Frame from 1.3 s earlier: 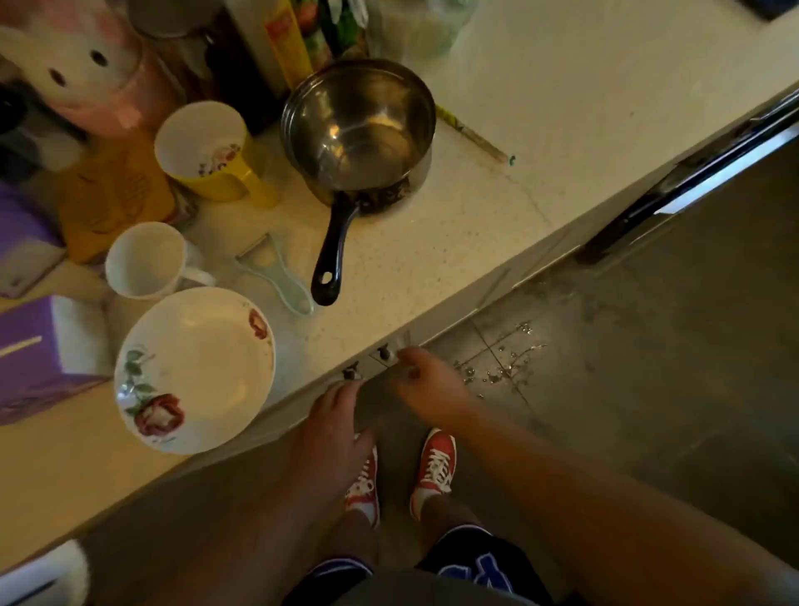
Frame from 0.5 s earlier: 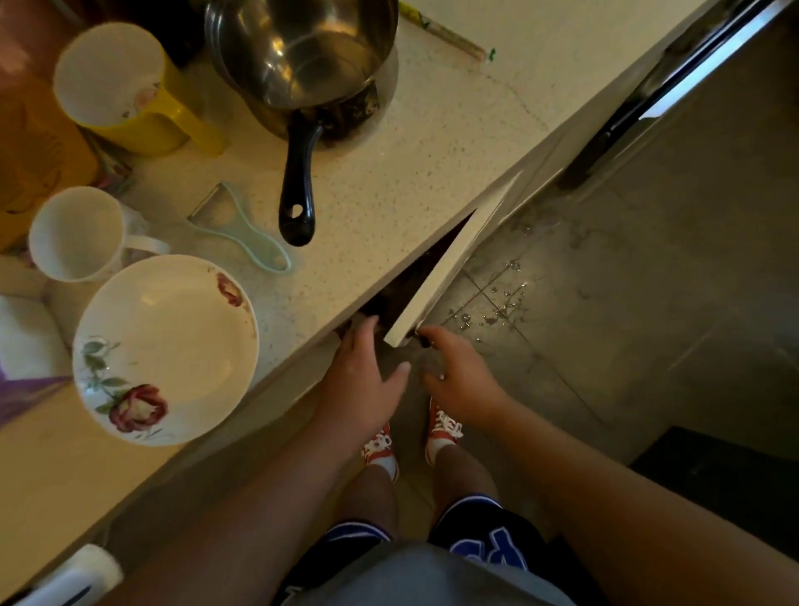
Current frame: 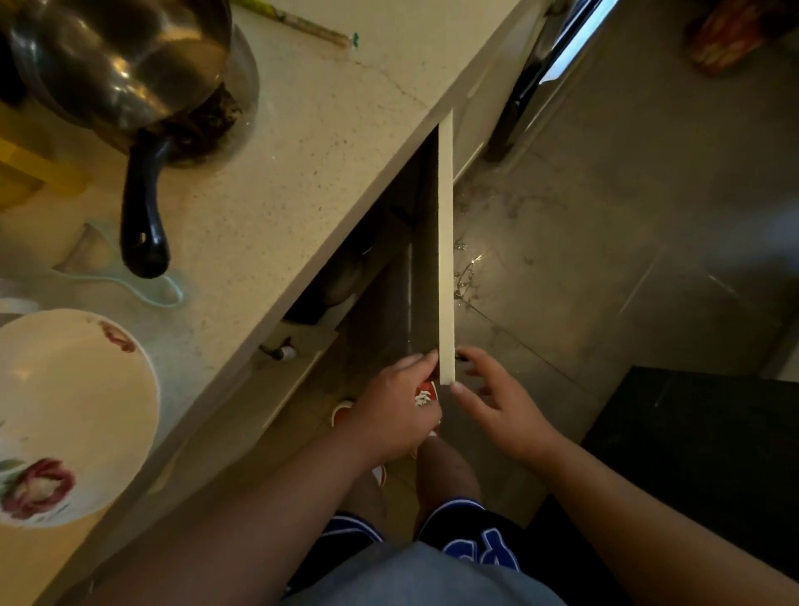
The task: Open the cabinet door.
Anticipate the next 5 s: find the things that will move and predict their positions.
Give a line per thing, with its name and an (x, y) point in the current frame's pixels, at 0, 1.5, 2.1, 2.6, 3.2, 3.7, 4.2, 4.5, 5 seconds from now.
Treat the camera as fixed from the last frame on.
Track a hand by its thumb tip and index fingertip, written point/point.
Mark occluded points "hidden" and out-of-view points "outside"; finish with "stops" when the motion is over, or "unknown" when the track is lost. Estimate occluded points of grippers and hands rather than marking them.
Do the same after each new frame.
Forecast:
white cabinet door: (434, 250) (552, 185) (451, 281) stops
white cabinet door: (225, 419) (225, 419) (225, 419) (208, 448) (236, 455) (226, 510) (213, 532) (207, 545) (199, 564)
left hand: (438, 397)/(436, 341) (607, 254)/(646, 182) (458, 312)/(444, 291) (304, 356)/(259, 350) (364, 421)/(330, 411) (393, 543)/(324, 522) outside/(365, 590) outside outside
right hand: (449, 383)/(449, 347) (687, 233)/(687, 215) (518, 330)/(516, 323) (315, 336)/(297, 309) (325, 384)/(330, 394) (374, 501)/(375, 511) (365, 579)/(353, 586) outside/(337, 602) outside

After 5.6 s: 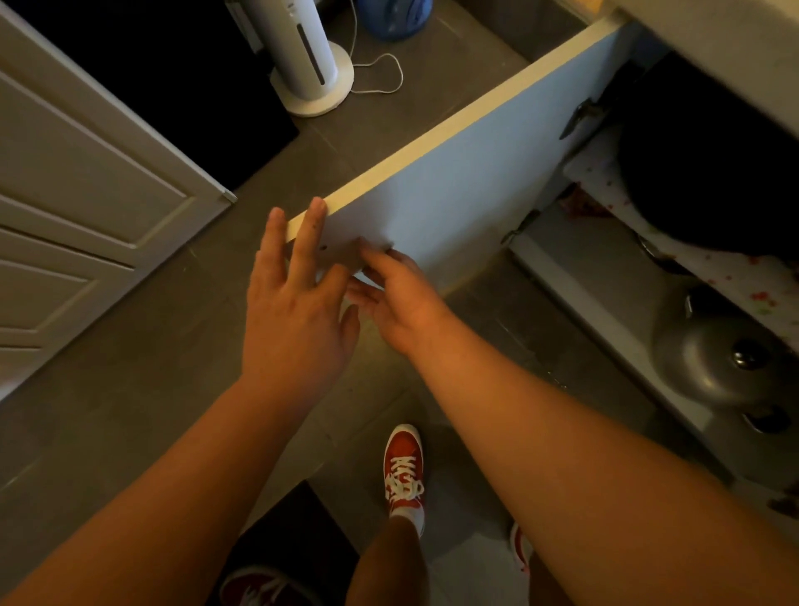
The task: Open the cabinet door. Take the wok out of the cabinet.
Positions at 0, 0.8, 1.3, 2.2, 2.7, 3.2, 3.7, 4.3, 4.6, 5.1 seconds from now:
white cabinet door: (474, 181) (462, 215) (462, 215) (462, 215) (462, 215) (462, 215) (462, 215) (462, 215) hidden hidden
black wok with wooden handle: (705, 169) (705, 169) (714, 214) (690, 212) (706, 276) outside hidden hidden hidden hidden
left hand: (350, 305)/(345, 267) (685, 396)/(672, 394) outside/(790, 332) (760, 313)/(766, 319) (726, 442)/(740, 456) outside unknown
right hand: (360, 247)/(366, 245) outside outside (728, 373)/(730, 372) (701, 522)/(722, 531) outside unknown

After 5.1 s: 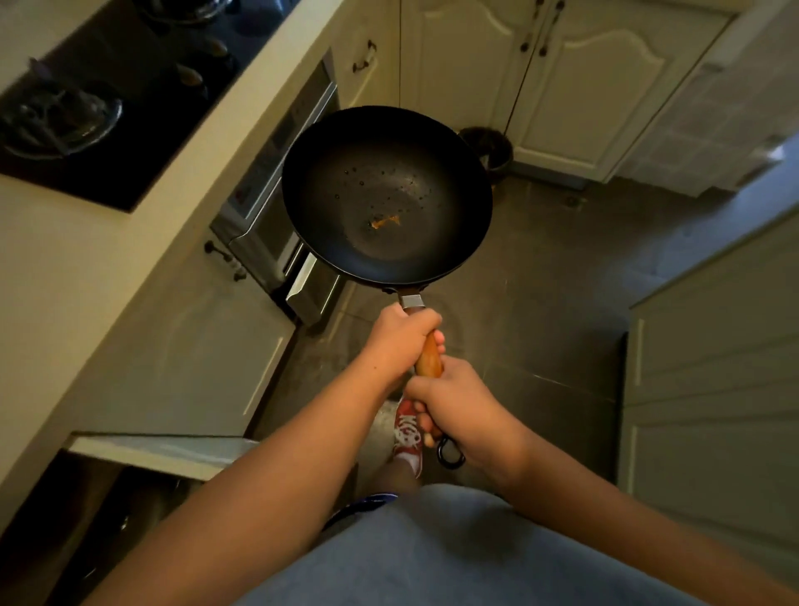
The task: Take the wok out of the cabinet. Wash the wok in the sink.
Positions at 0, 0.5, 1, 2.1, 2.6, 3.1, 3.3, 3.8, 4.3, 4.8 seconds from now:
black wok with wooden handle: (387, 197) (474, 51) outside outside outside outside outside outside outside outside
left hand: (436, 320)/(431, 321) (497, 169)/(498, 175) (544, 71)/(548, 72) outside outside outside outside outside outside outside
right hand: (410, 397)/(409, 391) (471, 203)/(471, 198) (535, 93)/(535, 87) outside outside outside outside outside outside outside

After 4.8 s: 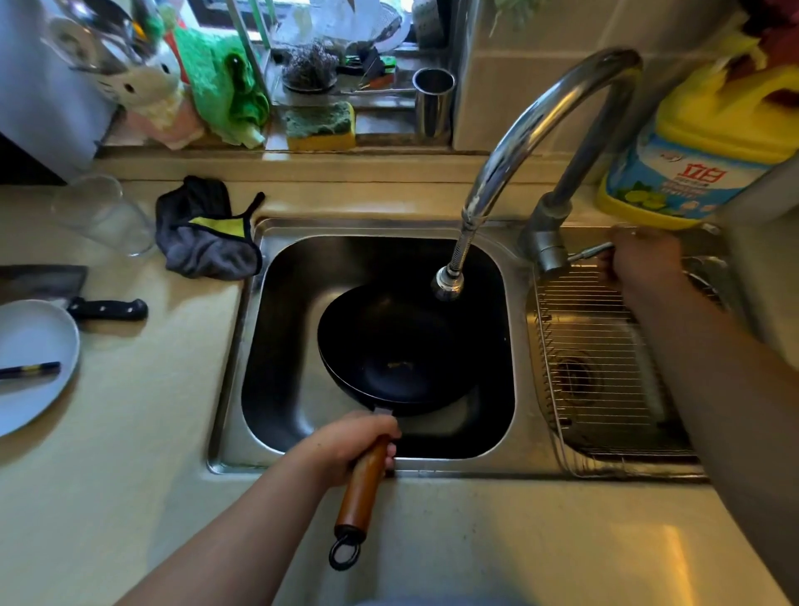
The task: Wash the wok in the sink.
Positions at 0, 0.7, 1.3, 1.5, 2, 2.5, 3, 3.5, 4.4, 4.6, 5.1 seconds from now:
black wok with wooden handle: (399, 347) (400, 347) (398, 357) (391, 356) (399, 327) (403, 318) (403, 358) (414, 368) (356, 328) (349, 318) (376, 337)
left hand: (401, 439)/(398, 435) (405, 436)/(401, 437) (450, 425)/(442, 443) (463, 439)/(452, 446) (484, 452)/(483, 448) (492, 453)/(484, 442) (492, 456)/(487, 461) (510, 472)/(510, 473) (477, 441)/(467, 431) (464, 431)/(456, 425) (460, 440)/(449, 444)
right hand: (613, 233)/(608, 236) (499, 344)/(493, 369) (400, 477)/(402, 473) (425, 508)/(423, 497) (472, 540)/(455, 505) (494, 542)/(487, 523) (497, 543)/(489, 526) (516, 572)/(510, 552) (482, 527)/(478, 508) (473, 515)/(464, 493) (471, 538)/(463, 519)

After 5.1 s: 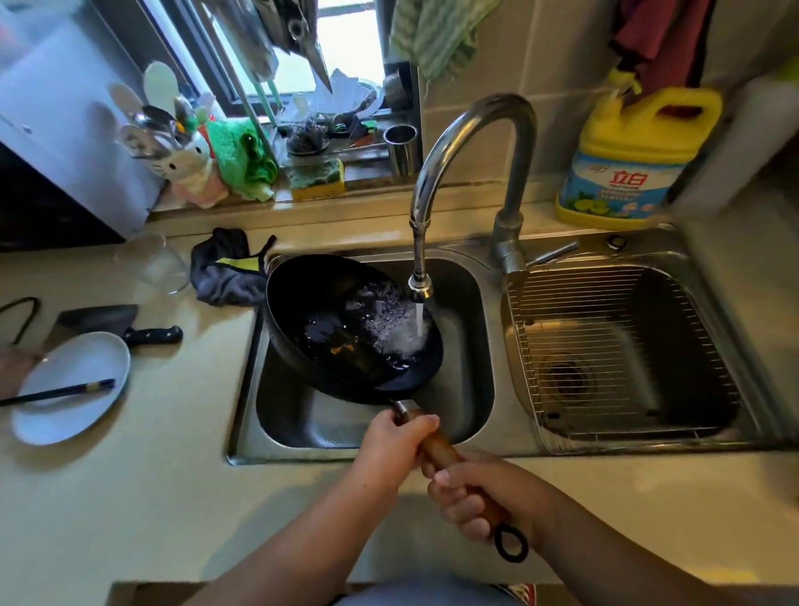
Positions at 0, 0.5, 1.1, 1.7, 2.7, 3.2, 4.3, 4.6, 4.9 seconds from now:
black wok with wooden handle: (353, 329) (356, 354) (357, 353) (377, 351) (394, 320) (422, 322) (396, 396) (398, 407) (396, 402)
left hand: (434, 418)/(425, 422) (425, 413)/(422, 431) (415, 390)/(424, 399) (450, 353)/(440, 371) (458, 349)/(450, 357) (463, 367)/(459, 371) (464, 451)/(446, 445) (491, 475)/(467, 470) (483, 454)/(462, 448)

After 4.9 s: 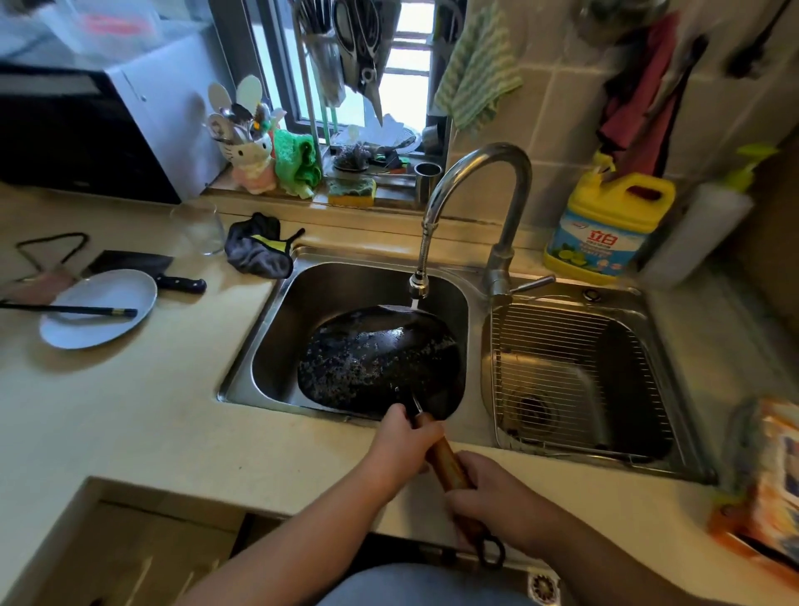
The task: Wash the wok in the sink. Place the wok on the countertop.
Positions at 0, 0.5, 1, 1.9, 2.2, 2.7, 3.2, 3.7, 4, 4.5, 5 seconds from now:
black wok with wooden handle: (380, 361) (374, 337) (373, 333) (360, 331) (346, 330) (334, 299) (321, 272) (284, 320) (108, 463) hidden hidden
left hand: (442, 422)/(426, 417) (418, 379)/(406, 374) (400, 372)/(392, 369) (392, 359)/(388, 364) (396, 373)/(390, 377) (374, 361)/(381, 383) (388, 365)/(390, 372) (387, 416)/(377, 427) (311, 520)/(312, 522) outside unknown
right hand: (442, 511)/(437, 484) (406, 427)/(399, 421) (526, 296)/(522, 307) (401, 346)/(407, 382) (375, 416)/(375, 411) (339, 430)/(342, 419) (350, 432)/(354, 419) (389, 536)/(391, 517) outside unknown

